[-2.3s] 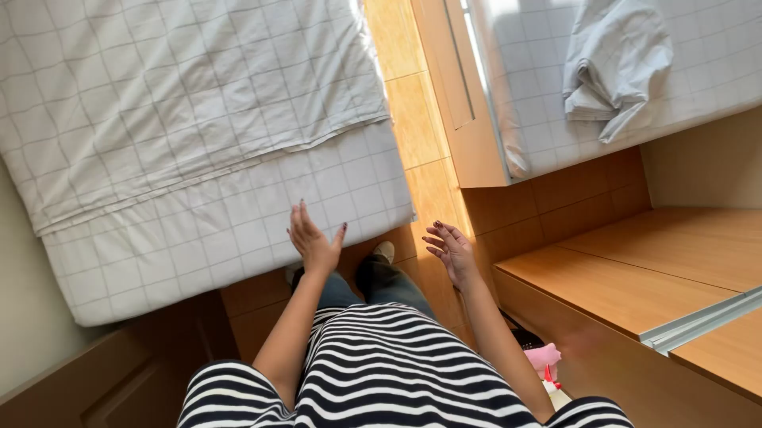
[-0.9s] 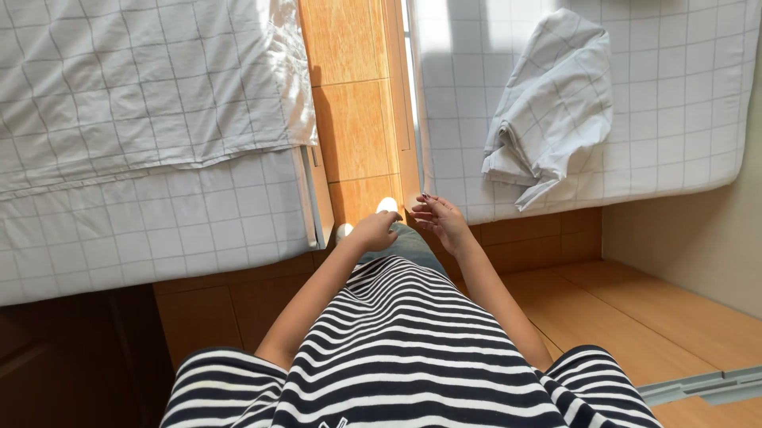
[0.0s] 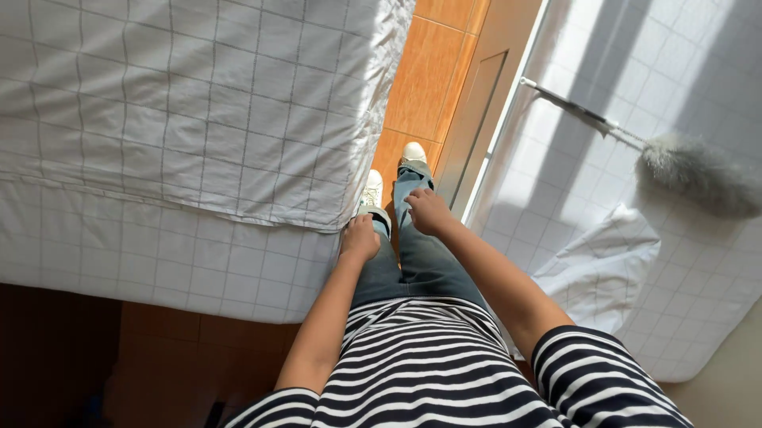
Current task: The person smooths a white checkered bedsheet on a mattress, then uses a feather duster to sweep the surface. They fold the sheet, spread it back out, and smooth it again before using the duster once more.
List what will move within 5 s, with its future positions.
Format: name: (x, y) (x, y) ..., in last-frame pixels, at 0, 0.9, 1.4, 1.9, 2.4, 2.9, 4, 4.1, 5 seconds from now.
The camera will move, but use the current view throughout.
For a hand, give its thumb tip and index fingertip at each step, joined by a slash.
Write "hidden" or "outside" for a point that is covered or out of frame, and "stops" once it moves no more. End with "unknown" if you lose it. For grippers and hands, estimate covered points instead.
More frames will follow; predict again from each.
white checkered bedsheet: (196, 101) (294, 116) (308, 123) (304, 143) (303, 138) (302, 145) (310, 146) stops
left hand: (374, 232)/(369, 213) (377, 176)/(354, 166) (375, 174)/(361, 167) (381, 184)/(356, 166) (380, 188)/(355, 175) (378, 187)/(356, 176) (376, 197)/(354, 186) (376, 197)/(355, 186) (371, 192)/(355, 187)
right hand: (410, 210)/(406, 199) (374, 140)/(362, 133) (374, 145)/(368, 136) (379, 164)/(360, 154) (376, 166)/(367, 161) (373, 169)/(357, 161) (368, 172)/(361, 169) (368, 170)/(360, 167) (376, 161)/(369, 157)

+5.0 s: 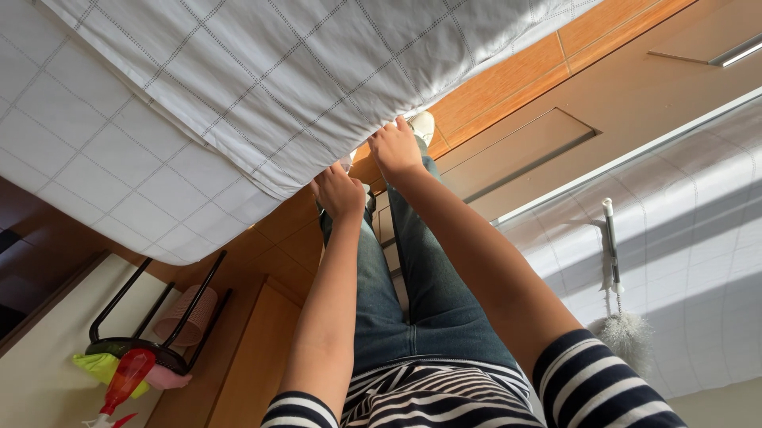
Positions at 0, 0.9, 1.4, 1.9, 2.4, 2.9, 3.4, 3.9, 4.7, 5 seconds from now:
white checkered bedsheet: (316, 65) (318, 68) (300, 65) (272, 48) (255, 26) (255, 7) outside outside outside outside
left hand: (347, 177)/(333, 158) (364, 184)/(334, 157) (333, 179)/(319, 164) (353, 190)/(336, 162) (341, 184)/(314, 152) (333, 178)/(313, 162) (340, 185)/(315, 160) (398, 161)/(398, 113) (410, 123)/(391, 91) (410, 133)/(393, 88)
right hand: (380, 148)/(375, 134) (376, 163)/(366, 138) (373, 149)/(367, 137) (365, 162)/(361, 139) (357, 146)/(352, 133) (402, 160)/(391, 136) (395, 128)/(414, 105) (437, 120)/(429, 91) (421, 109)/(416, 80) (435, 108)/(430, 83)

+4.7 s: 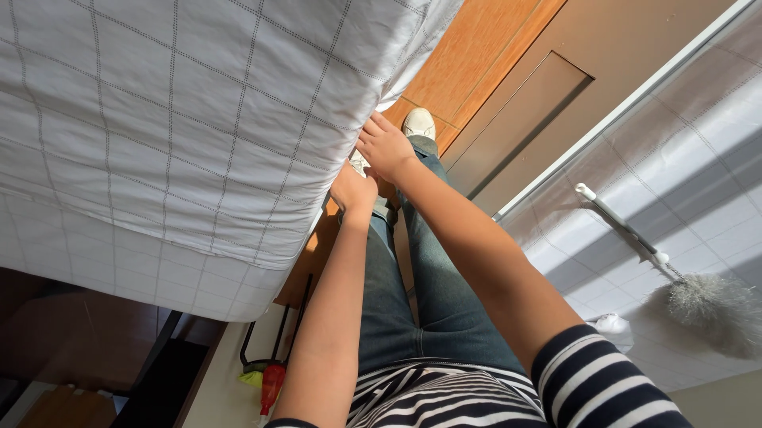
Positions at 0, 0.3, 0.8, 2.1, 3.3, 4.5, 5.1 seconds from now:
white checkered bedsheet: (208, 113) (205, 106) (171, 77) (214, 27) (198, 1) outside outside
left hand: (369, 170)/(343, 150) (370, 181)/(339, 151) (375, 205)/(340, 167) (408, 142)/(371, 102) (419, 99)/(379, 79) (451, 61)/(424, 1) (463, 24)/(428, 0)
right hand: (369, 159)/(356, 135) (371, 164)/(357, 145) (368, 143)/(361, 121) (436, 32)/(455, 36) (429, 76)/(407, 47) (453, 19)/outside outside

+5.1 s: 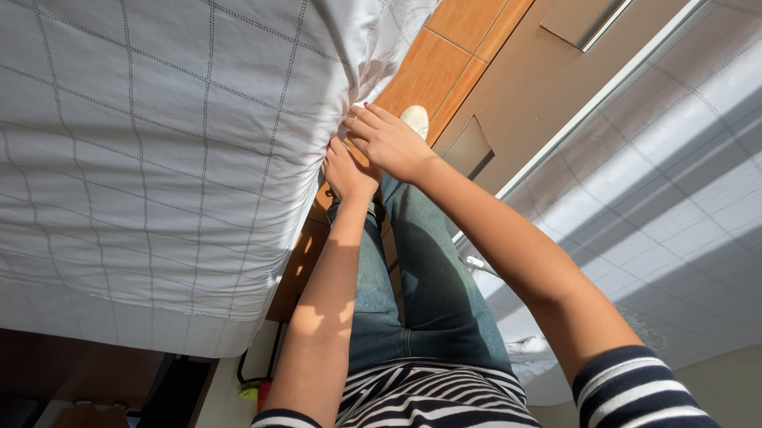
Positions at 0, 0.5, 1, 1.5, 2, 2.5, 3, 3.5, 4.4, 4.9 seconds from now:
white checkered bedsheet: (190, 143) (174, 133) (178, 126) (161, 112) (151, 99) (151, 92) (134, 84) (131, 89) (130, 90) (136, 84)
left hand: (373, 150)/(343, 134) (381, 169)/(341, 144) (381, 155)/(348, 112) (384, 139)/(354, 119) (382, 127)/(357, 87) (396, 102)/(356, 61) (394, 113)/(356, 74) (390, 105)/(363, 84) (411, 90)/(371, 43) (419, 90)/(372, 33)
right hand: (363, 152)/(346, 137) (346, 130)/(338, 111) (386, 141)/(372, 119) (374, 109)/(363, 92) (392, 102)/(376, 82) outside outside outside (380, 50)/(376, 32) (415, 56)/(387, 22)

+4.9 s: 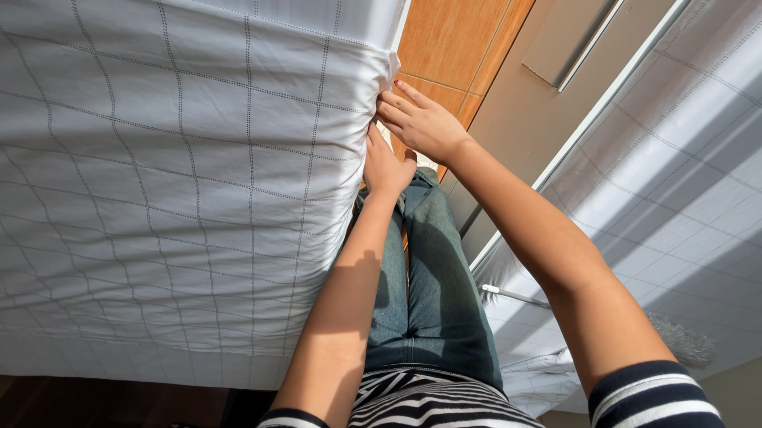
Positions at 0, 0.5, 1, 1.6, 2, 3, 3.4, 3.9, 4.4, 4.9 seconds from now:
gray feather duster: (673, 339) (673, 339) (673, 339) (673, 339) (673, 339) (673, 339) (673, 339) (673, 339) (673, 339) (692, 412)
white checkered bedsheet: (190, 172) (178, 168) (182, 172) (167, 180) (167, 180) (203, 236) (204, 226) (201, 236) (159, 148) (159, 148)
left hand: (413, 150)/(367, 115) (399, 155)/(366, 120) (403, 152)/(367, 121) (412, 235)/(401, 206) (361, 260)/(340, 241) (376, 256)/(344, 236) (362, 240)/(334, 222) (380, 255)/(349, 235) (365, 246)/(343, 221) (403, 250)/(382, 223)
right hand: (404, 130)/(377, 109) (398, 83)/(361, 78) (393, 115)/(375, 95) (417, 138)/(400, 113) (563, 297)/(571, 292) (354, 231)/(347, 211) (353, 215)/(343, 199) (368, 259)/(352, 242) (514, 309)/(532, 305) (564, 287)/(563, 282)

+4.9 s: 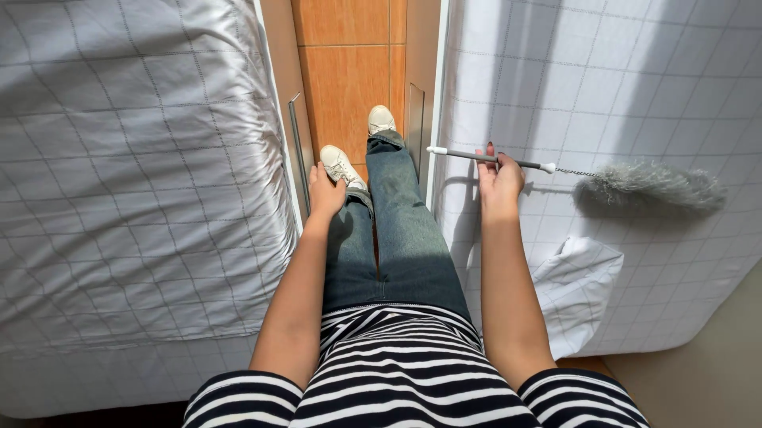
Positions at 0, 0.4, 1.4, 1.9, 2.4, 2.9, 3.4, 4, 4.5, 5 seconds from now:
gray feather duster: (626, 182) outside (229, 299) outside (257, 332) outside (205, 354) (16, 235) outside (67, 356)
white checkered bedsheet: (137, 172) (137, 172) (169, 245) (179, 235) (169, 224) (152, 229) (122, 227) (93, 237) (43, 248) (43, 248)
left hand: (340, 180)/(315, 162) (279, 245)/(249, 237) (258, 335)/(274, 345) (264, 332)/(277, 329) (290, 323)/(290, 326) (285, 325)/(288, 331) (270, 325)/(282, 322) (271, 333)/(277, 331) (256, 309)/(237, 330) (220, 306)/(180, 316)
right hand: (500, 160)/(502, 159) (412, 146)/(416, 134) (307, 265)/(280, 271) (329, 134)/(310, 109) (300, 263)/(280, 269) (215, 153)/(195, 130) (229, 291)/(206, 301) (165, 248)/(139, 246) (76, 265)/(54, 267) (141, 310)/(111, 317)

